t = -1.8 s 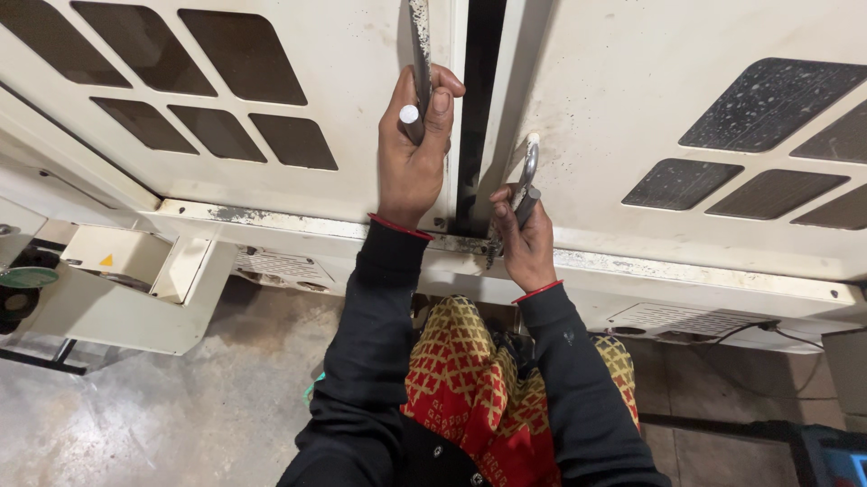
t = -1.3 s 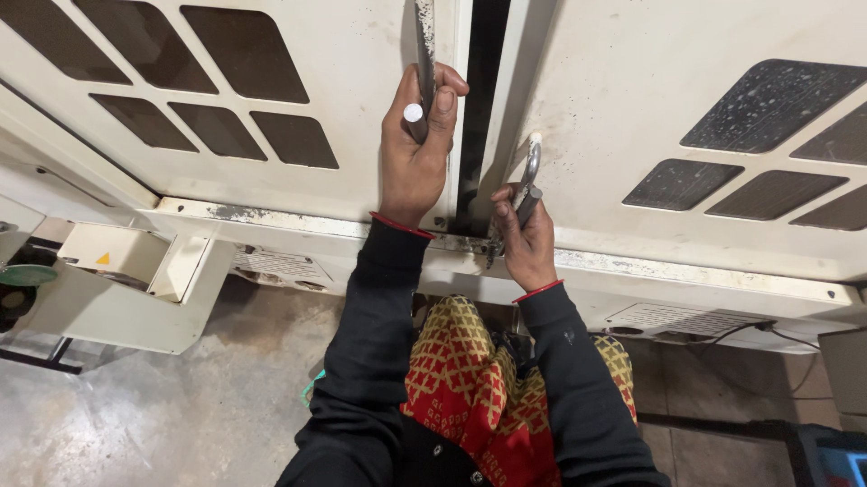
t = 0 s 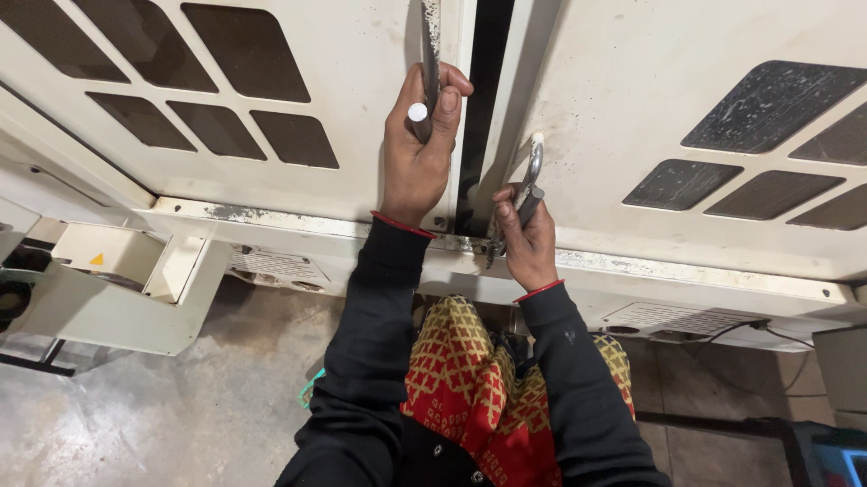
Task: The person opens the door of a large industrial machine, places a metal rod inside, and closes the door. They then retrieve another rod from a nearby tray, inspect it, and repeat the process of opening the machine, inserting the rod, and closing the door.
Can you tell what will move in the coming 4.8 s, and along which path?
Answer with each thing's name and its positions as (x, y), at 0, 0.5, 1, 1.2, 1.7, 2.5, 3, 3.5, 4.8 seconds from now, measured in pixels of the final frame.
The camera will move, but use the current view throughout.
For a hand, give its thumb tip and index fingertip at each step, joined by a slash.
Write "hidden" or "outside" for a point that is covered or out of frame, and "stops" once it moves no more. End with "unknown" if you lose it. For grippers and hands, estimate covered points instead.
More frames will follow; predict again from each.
cream sliding machine door with worn painted handle: (274, 106) (276, 106) (275, 105) (272, 106) (267, 107) (151, 84) (11, 17) outside outside
cream sliding machine door with steel handle: (694, 130) (695, 131) (697, 132) (696, 133) (694, 134) (728, 131) (800, 217) hidden hidden
dark metal rod: (420, 122) (423, 123) (423, 125) (423, 125) (423, 124) (298, 106) (70, 98) (93, 177) (309, 234)
dark metal rod: (526, 212) (528, 214) (529, 215) (529, 215) (528, 215) (565, 222) (785, 263) hidden (368, 207)
shiny machined metal rod: hidden hidden hidden hidden hidden hidden outside outside (356, 137)
left hand: (452, 88)/(466, 95) (456, 90)/(468, 96) (456, 90)/(467, 96) (455, 91)/(467, 95) (456, 92)/(468, 94) (327, 76)/(347, 100) (27, 37)/(67, 60) (15, 150)/(19, 136) (318, 236)/(325, 217)
right hand: (502, 203)/(498, 198) (504, 205)/(500, 199) (506, 205)/(502, 200) (507, 204)/(501, 200) (506, 204)/(501, 201) (542, 209)/(532, 217) (808, 235)/(782, 245) (732, 298)/(727, 298) (397, 196)/(420, 175)

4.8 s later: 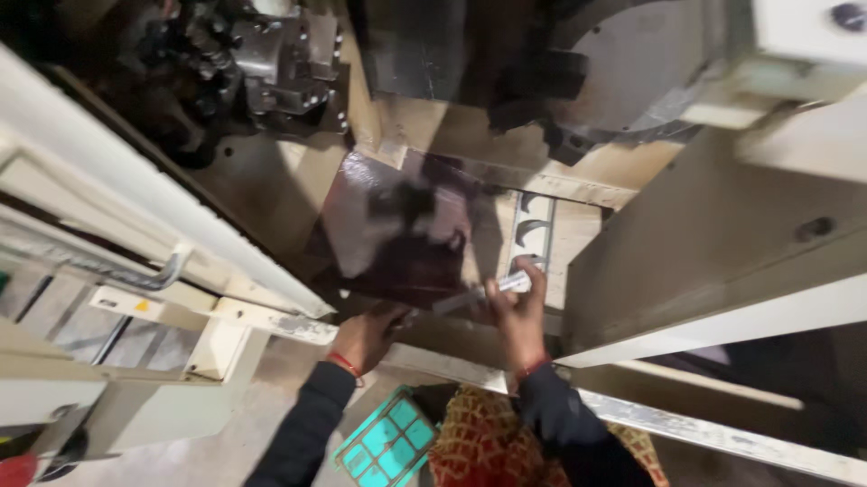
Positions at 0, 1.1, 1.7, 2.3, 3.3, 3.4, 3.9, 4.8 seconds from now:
dark metal rod: (396, 322) (427, 311) (428, 306) (429, 301) (689, 447) (760, 449) (737, 418) (753, 415)
dark metal rod: (461, 299) (398, 96) (393, 86) (389, 77) hidden hidden hidden hidden
shiny machined metal rod: (507, 283) (408, 87) hidden hidden outside outside outside (799, 304)
shiny machined metal rod: hidden hidden hidden hidden outside outside outside (824, 321)
left hand: (405, 325)/(413, 304) (427, 330)/(427, 296) (428, 324)/(425, 290) (432, 320)/(429, 286) (663, 449)/(649, 416) (700, 403)/(695, 405) (852, 195)/(835, 214) (712, 275)/(712, 284)
right hand: (493, 291)/(517, 268) (408, 86)/(447, 73) unknown

